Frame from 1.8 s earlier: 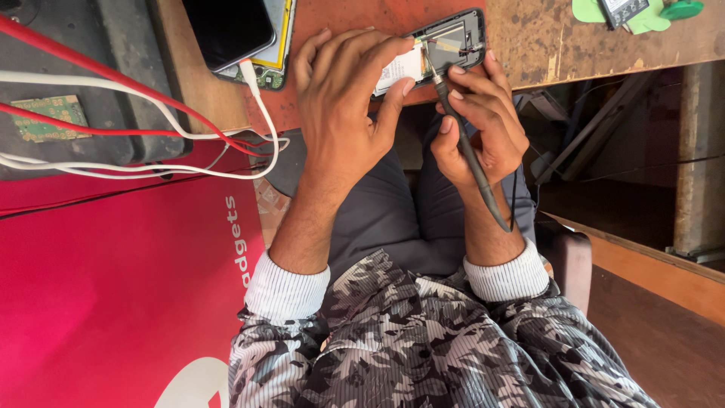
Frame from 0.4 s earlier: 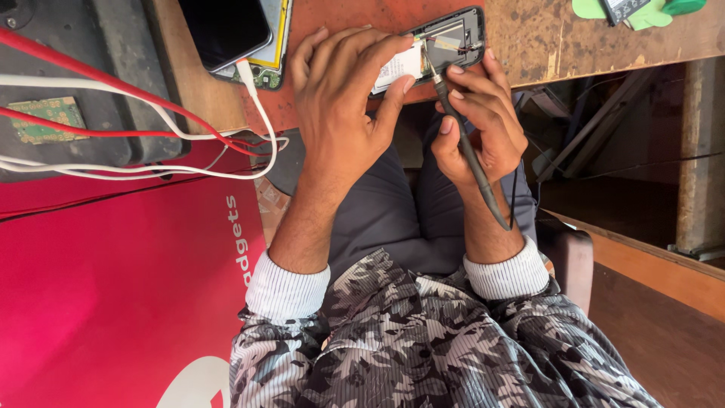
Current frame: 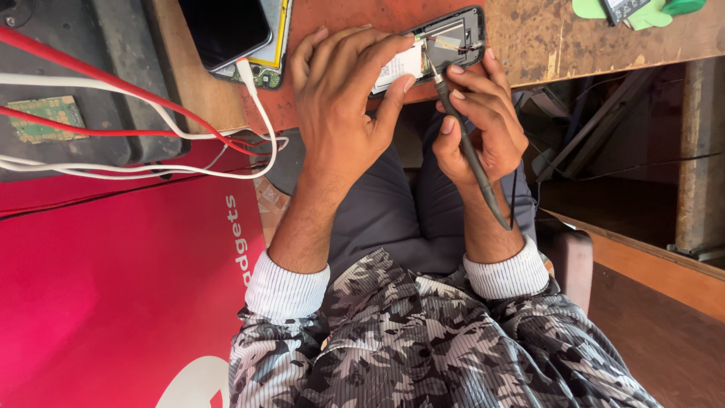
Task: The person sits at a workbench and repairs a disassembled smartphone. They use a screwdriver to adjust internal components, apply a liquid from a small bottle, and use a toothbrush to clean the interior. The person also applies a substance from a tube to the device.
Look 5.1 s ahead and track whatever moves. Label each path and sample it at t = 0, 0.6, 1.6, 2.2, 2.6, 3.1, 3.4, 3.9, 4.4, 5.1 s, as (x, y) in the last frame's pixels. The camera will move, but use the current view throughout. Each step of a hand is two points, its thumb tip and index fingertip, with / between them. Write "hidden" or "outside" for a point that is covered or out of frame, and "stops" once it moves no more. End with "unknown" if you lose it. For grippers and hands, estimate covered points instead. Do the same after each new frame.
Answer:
left hand: (411, 75)/(404, 37) (410, 75)/(403, 36) (410, 77)/(403, 38) (406, 79)/(410, 36) (404, 79)/(413, 35) (403, 80)/(415, 38) (404, 82)/(413, 40) (405, 81)/(417, 42) stops

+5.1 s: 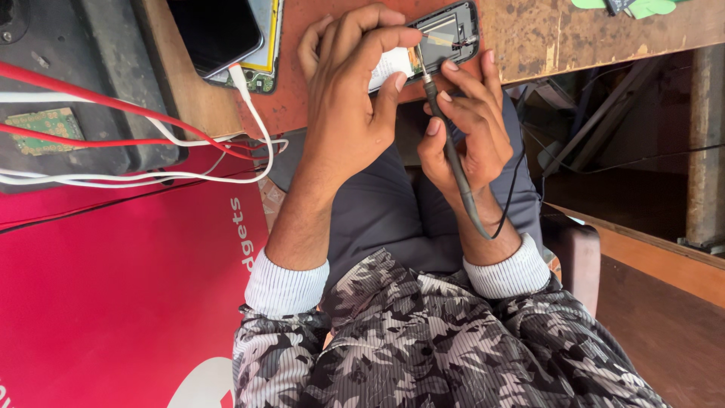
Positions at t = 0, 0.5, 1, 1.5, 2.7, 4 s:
left hand: (400, 74)/(410, 36) (398, 59)/(392, 42) (392, 56)/(391, 43) (395, 48)/(393, 38) (389, 53)/(388, 41) (387, 48)/(386, 34)

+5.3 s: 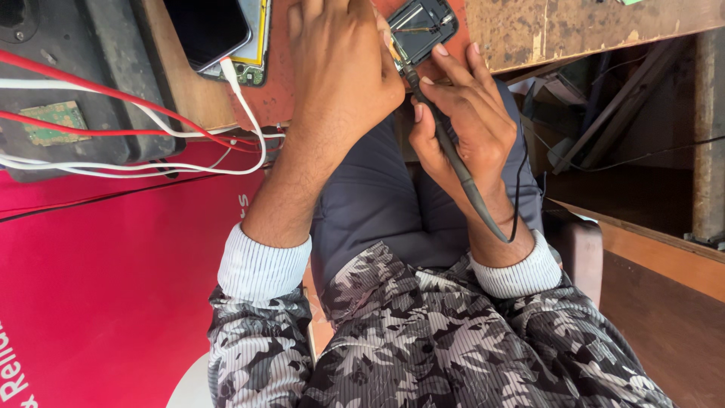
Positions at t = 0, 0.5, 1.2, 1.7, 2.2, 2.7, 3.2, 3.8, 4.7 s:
grey soldering iron: (447, 146) (447, 149) (448, 151) (448, 151) (448, 151) (451, 154) (452, 155) (455, 155) (475, 149)
right hand: (421, 101)/(425, 88) (421, 102)/(426, 93) (424, 105)/(429, 98) (426, 107)/(431, 99) (428, 109)/(431, 99) (428, 111)/(434, 101) (429, 112)/(435, 102) (434, 115)/(438, 104) (454, 108)/(458, 94)

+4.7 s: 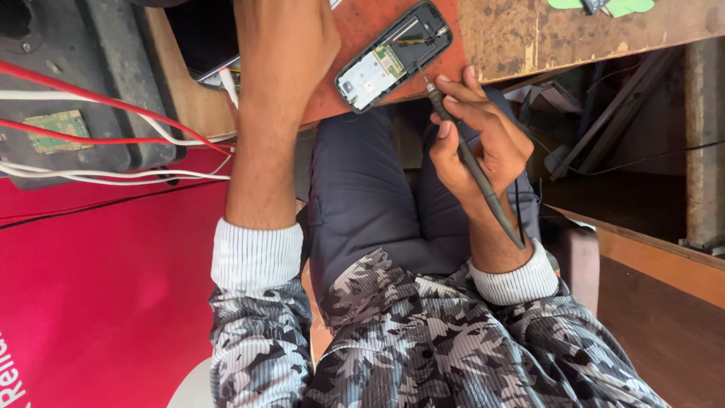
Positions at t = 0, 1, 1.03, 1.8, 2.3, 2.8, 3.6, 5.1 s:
grey soldering iron: (467, 154) (461, 149) (460, 150) (457, 150) (456, 151) (455, 150) (454, 148) (449, 143)
right hand: (446, 114)/(449, 100) (434, 129)/(438, 115) (433, 128)/(438, 115) (430, 129)/(435, 116) (429, 130)/(435, 117) (429, 129)/(434, 116) (427, 128)/(433, 114) (425, 125)/(431, 108)

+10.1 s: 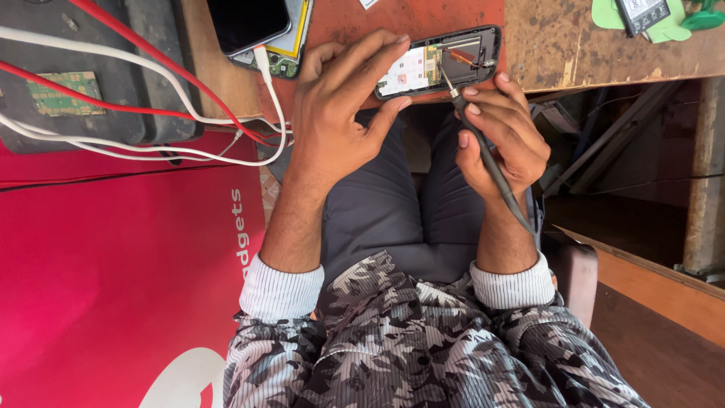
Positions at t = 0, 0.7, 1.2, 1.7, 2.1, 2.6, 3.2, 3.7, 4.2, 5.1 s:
grey soldering iron: (485, 152) (483, 151) (484, 149) (484, 147) (490, 150) (711, 176) outside outside (502, 165) (479, 163)
right hand: (460, 125)/(467, 110) (461, 124)/(467, 109) (460, 124)/(468, 107) (459, 123)/(469, 105) (472, 128)/(479, 108) outside outside outside (487, 137)/(497, 121) (462, 136)/(469, 122)

